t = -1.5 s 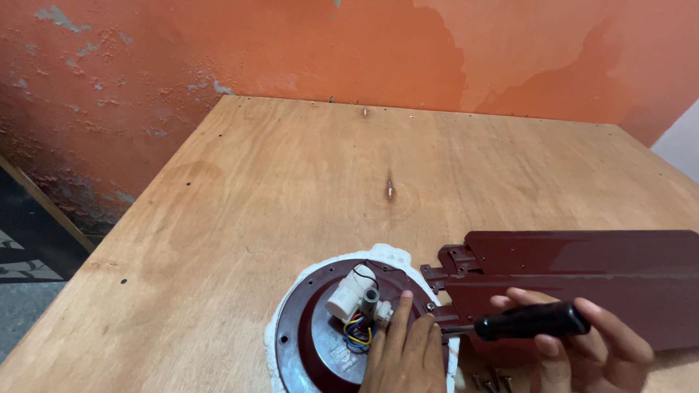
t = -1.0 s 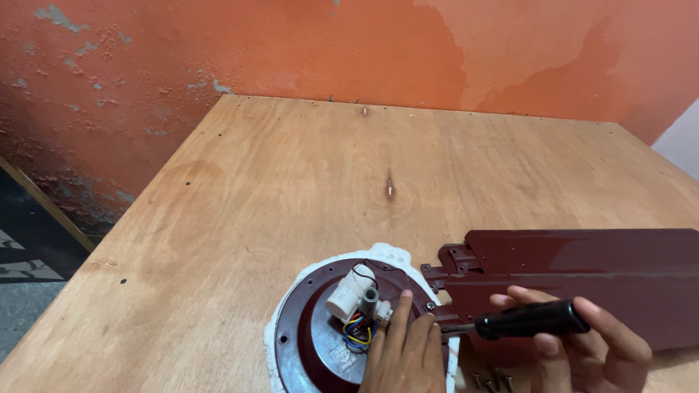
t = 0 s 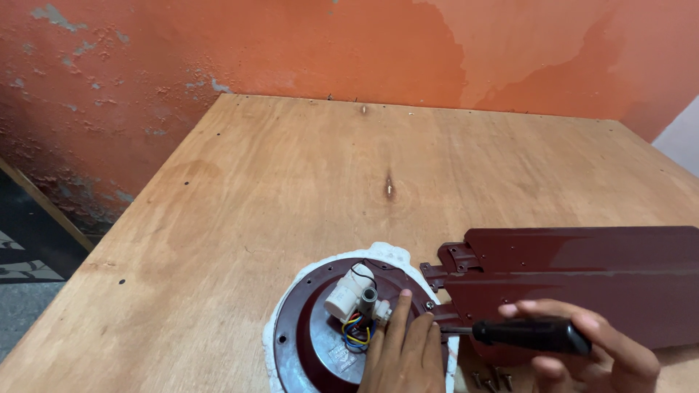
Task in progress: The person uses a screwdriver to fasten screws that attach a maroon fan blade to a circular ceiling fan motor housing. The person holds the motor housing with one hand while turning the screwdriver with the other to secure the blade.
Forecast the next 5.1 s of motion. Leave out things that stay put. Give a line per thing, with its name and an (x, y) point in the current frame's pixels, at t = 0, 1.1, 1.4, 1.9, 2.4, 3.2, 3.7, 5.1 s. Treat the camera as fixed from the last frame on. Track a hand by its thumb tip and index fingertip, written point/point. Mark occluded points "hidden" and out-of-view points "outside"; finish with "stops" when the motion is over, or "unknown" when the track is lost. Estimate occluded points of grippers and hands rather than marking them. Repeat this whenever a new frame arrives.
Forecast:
black-handled screwdriver: (518, 333) (536, 327) (526, 325) (497, 303) (472, 285) (504, 302) (486, 283) (491, 288)
small silver screw: hidden (444, 332) (445, 333) (437, 340) (438, 335) (465, 308) (458, 318) (451, 324)
right hand: (539, 340)/(579, 310) (560, 328)/(608, 305) (547, 330)/(595, 303) (501, 303)/(525, 249) (499, 283)/(477, 246) (527, 320)/(495, 285) (534, 276)/(483, 236) (530, 280)/(506, 248)

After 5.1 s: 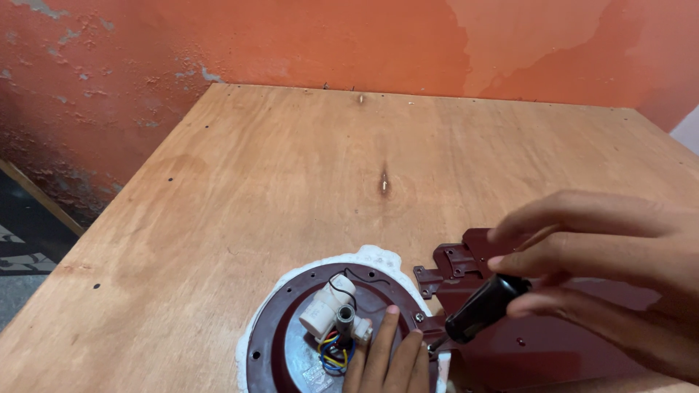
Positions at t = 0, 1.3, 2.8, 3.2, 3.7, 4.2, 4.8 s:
small silver screw: (431, 351) (446, 344) (446, 342) (444, 344) (450, 340) (453, 340) (457, 336)
right hand: (524, 303)/(497, 264) (530, 316)/(494, 284) (520, 303)/(491, 265) (531, 311)/(490, 267) (544, 307)/(503, 275) (538, 300)/(501, 269) (532, 317)/(506, 281)

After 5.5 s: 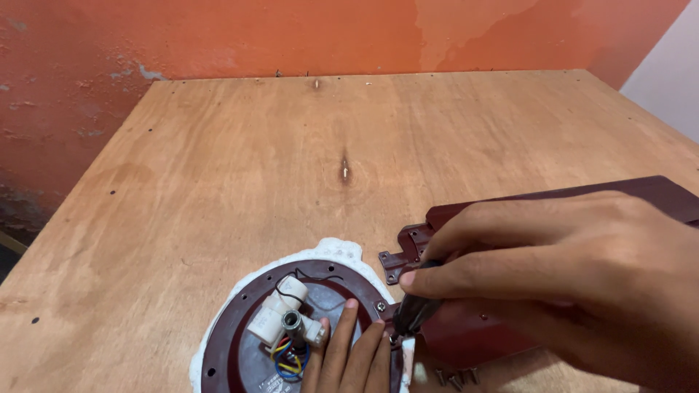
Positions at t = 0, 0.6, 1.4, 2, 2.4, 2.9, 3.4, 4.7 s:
right hand: (468, 303)/(421, 280) (467, 287)/(418, 276) (450, 311)/(432, 271) (455, 320)/(408, 268) (453, 305)/(413, 270) (450, 315)/(416, 267) (451, 287)/(404, 252) (453, 312)/(415, 274)

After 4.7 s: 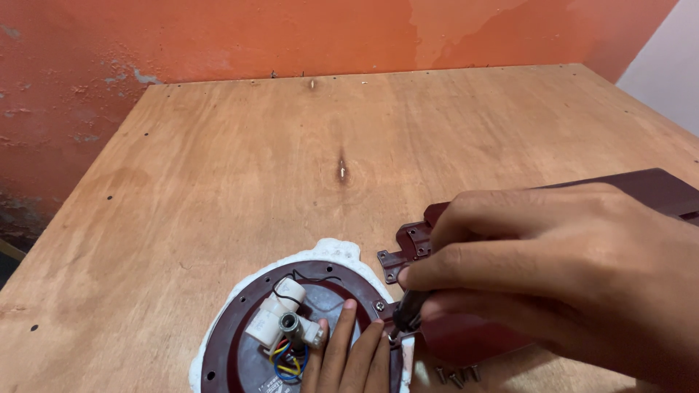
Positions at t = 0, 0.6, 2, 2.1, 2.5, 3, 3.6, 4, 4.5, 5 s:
black-handled screwdriver: (411, 306) (408, 301) (413, 304) (413, 300) (414, 304) (413, 310) (417, 308) (410, 303) (406, 303) (433, 317)
right hand: (450, 310)/(412, 273) (459, 305)/(404, 268) (444, 307)/(400, 263) (452, 316)/(403, 275) (458, 312)/(408, 264) (446, 328)/(407, 278) (463, 320)/(407, 282) (462, 338)/(403, 290) (460, 344)/(381, 285) (446, 353)/(411, 288)

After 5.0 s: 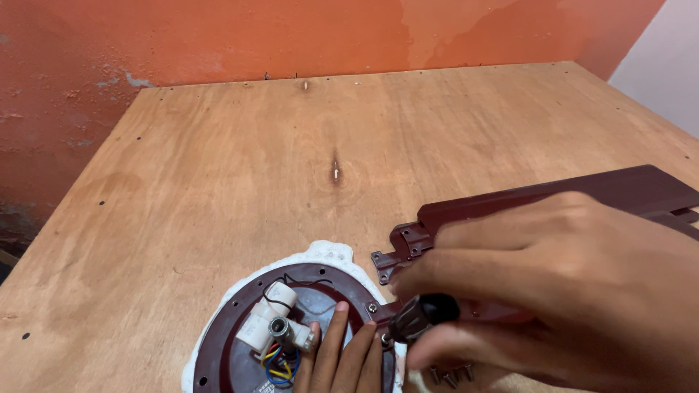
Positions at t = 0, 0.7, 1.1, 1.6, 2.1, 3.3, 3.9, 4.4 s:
black-handled screwdriver: (419, 317) (399, 301) (400, 306) (407, 307) (401, 312) (395, 297) (404, 300) (399, 309)
right hand: (432, 353)/(398, 288) (448, 354)/(380, 256) (429, 324)/(385, 275) (451, 336)/(399, 278) (447, 316)/(396, 280) (476, 306)/(381, 267) (456, 295)/(394, 257) (435, 320)/(389, 276)

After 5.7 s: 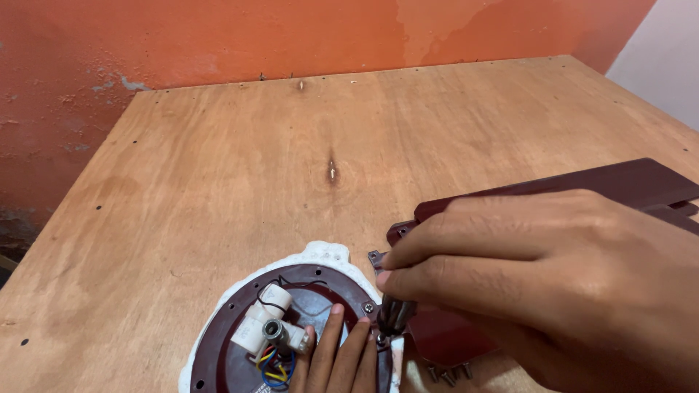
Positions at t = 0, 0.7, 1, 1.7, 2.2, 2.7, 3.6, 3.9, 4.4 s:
black-handled screwdriver: (395, 308) (399, 312) (396, 308) (401, 307) (395, 322) (397, 308) (401, 311) (398, 303) (398, 303)
right hand: (444, 315)/(399, 278) (444, 315)/(406, 279) (439, 317)/(402, 278) (432, 319)/(395, 276) (451, 326)/(403, 289) (451, 315)/(391, 275) (449, 319)/(388, 277) (458, 309)/(397, 267) (429, 308)/(392, 273)

